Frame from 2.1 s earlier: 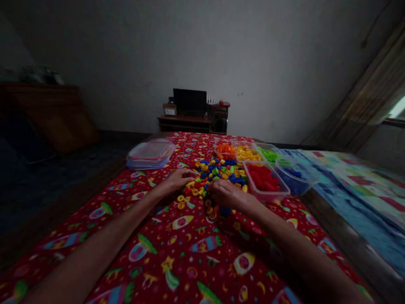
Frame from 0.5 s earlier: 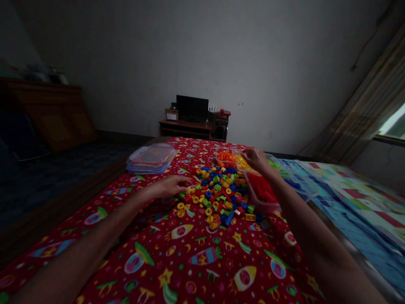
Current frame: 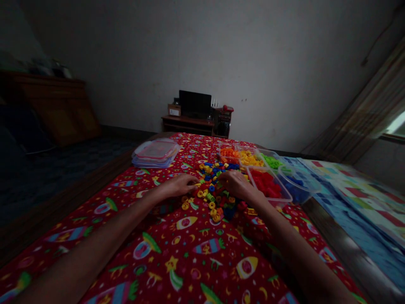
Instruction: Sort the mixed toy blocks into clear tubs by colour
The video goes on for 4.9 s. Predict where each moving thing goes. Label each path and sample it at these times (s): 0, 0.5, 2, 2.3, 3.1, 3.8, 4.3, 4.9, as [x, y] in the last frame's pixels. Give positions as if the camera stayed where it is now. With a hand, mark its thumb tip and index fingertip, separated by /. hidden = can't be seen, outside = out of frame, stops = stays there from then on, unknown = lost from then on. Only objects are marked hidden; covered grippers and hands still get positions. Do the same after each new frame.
left hand: [199, 188]/[200, 188] [204, 185]/[204, 186] [217, 177]/[215, 179] [209, 168]/[206, 177] [204, 182]/[204, 181] [204, 185]/[206, 184] [204, 183]/[207, 181] [213, 175]/[212, 167]
right hand: [224, 182]/[222, 186] [221, 189]/[216, 187] [220, 179]/[217, 178] [229, 171]/[230, 175] [234, 166]/[233, 172] [227, 184]/[221, 184] [223, 183]/[223, 180] [221, 178]/[216, 169]

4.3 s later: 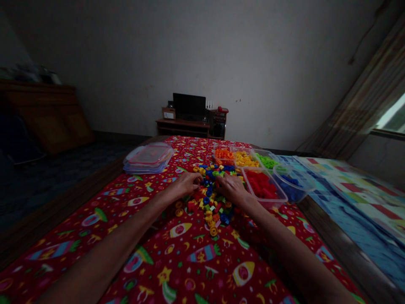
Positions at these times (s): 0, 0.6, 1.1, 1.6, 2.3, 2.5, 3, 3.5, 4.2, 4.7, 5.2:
blue toy blocks: hidden hidden hidden hidden hidden hidden hidden hidden [216, 181] [210, 177] [286, 157]
left hand: [199, 187]/[202, 184] [207, 178]/[206, 170] [210, 177]/[208, 171] [191, 170]/[192, 166] [183, 173]/[187, 169] [185, 172]/[188, 170] [196, 175]/[198, 171] [198, 178]/[202, 175] [201, 181]/[204, 180] [211, 177]/[208, 169] [205, 176]/[207, 176]
right hand: [218, 186]/[218, 183] [215, 181]/[210, 172] [209, 189]/[206, 182] [222, 143]/[224, 142] [193, 181]/[195, 174] [199, 180]/[197, 176] [203, 187]/[206, 188] [220, 180]/[216, 179] [217, 187]/[212, 181] [213, 184]/[203, 174] [284, 160]/[280, 153]

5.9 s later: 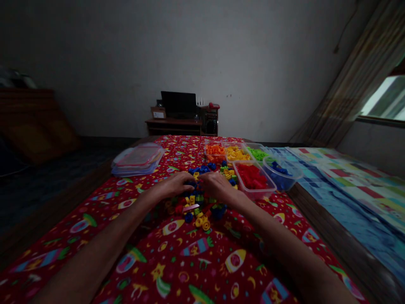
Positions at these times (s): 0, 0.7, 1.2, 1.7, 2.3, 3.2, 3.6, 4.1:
blue toy blocks: hidden [201, 174] [220, 159] [278, 150] hidden hidden hidden hidden
left hand: [193, 188]/[196, 185] [196, 174]/[197, 175] [193, 177]/[193, 176] [190, 186]/[197, 182] [188, 177]/[191, 176] [192, 180]/[191, 172] [204, 182]/[204, 174] [210, 181]/[210, 180]
right hand: [202, 185]/[198, 184] [205, 179]/[200, 174] [218, 165]/[216, 160] [276, 152]/[275, 147] [245, 156]/[242, 155] [209, 180]/[205, 177] [201, 189]/[195, 178] [268, 149]/[269, 145]

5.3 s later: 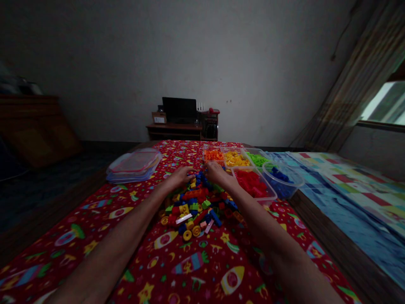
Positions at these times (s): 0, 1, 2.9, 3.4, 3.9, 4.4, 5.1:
left hand: [196, 175]/[197, 174] [201, 179]/[204, 176] [208, 169]/[205, 171] [213, 171]/[209, 177] [222, 170]/[221, 173] [227, 172]/[225, 175] [229, 177]/[229, 175]
right hand: [206, 173]/[203, 171] [213, 177]/[206, 171] [247, 157]/[242, 158] [246, 156]/[242, 159] [243, 157]/[240, 158] [243, 158]/[239, 160] [242, 161]/[238, 163]

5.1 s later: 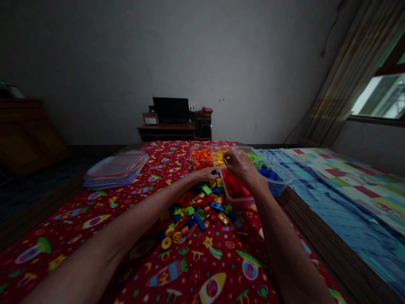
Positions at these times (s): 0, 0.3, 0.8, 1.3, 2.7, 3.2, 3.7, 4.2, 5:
blue toy blocks: hidden hidden hidden hidden hidden [182, 191] [252, 153] hidden hidden
left hand: [217, 177]/[219, 175] [218, 174]/[216, 178] [214, 183]/[212, 185] [183, 202]/[187, 203] [169, 200]/[165, 194] [179, 188]/[178, 186] [164, 182]/[169, 181] [160, 202]/[164, 195] [163, 195]/[168, 191]
right hand: [228, 160]/[224, 163] [228, 160]/[224, 163] [228, 161]/[224, 165] [218, 170]/[215, 175] [186, 194]/[181, 194] [179, 196]/[176, 186] [250, 158]/[250, 151] [224, 163]/[222, 162] [186, 201]/[181, 204]

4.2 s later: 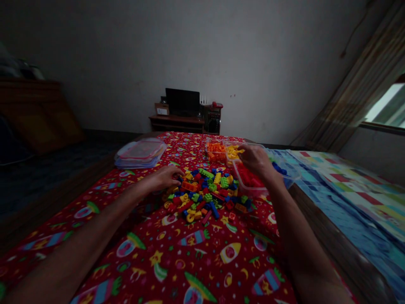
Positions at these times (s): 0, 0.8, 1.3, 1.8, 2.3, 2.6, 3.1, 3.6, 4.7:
blue toy blocks: hidden hidden [197, 178] [203, 175] [282, 149] hidden hidden hidden hidden
orange toy block: hidden hidden hidden hidden hidden hidden [195, 178] [198, 179] [186, 176]
left hand: [181, 184]/[184, 179] [185, 178]/[189, 176] [194, 178]/[195, 166] [200, 177]/[200, 167] [192, 192]/[200, 186] [193, 191]/[196, 185] [195, 182]/[195, 181] [196, 181]/[201, 171] [192, 180]/[193, 174]
right hand: [241, 155]/[238, 154] [205, 185]/[201, 187] [199, 183]/[190, 176] [206, 179]/[198, 173] [283, 153]/[279, 147] [275, 152]/[272, 149] [214, 182]/[211, 180] [237, 155]/[232, 153] [208, 170]/[204, 163]

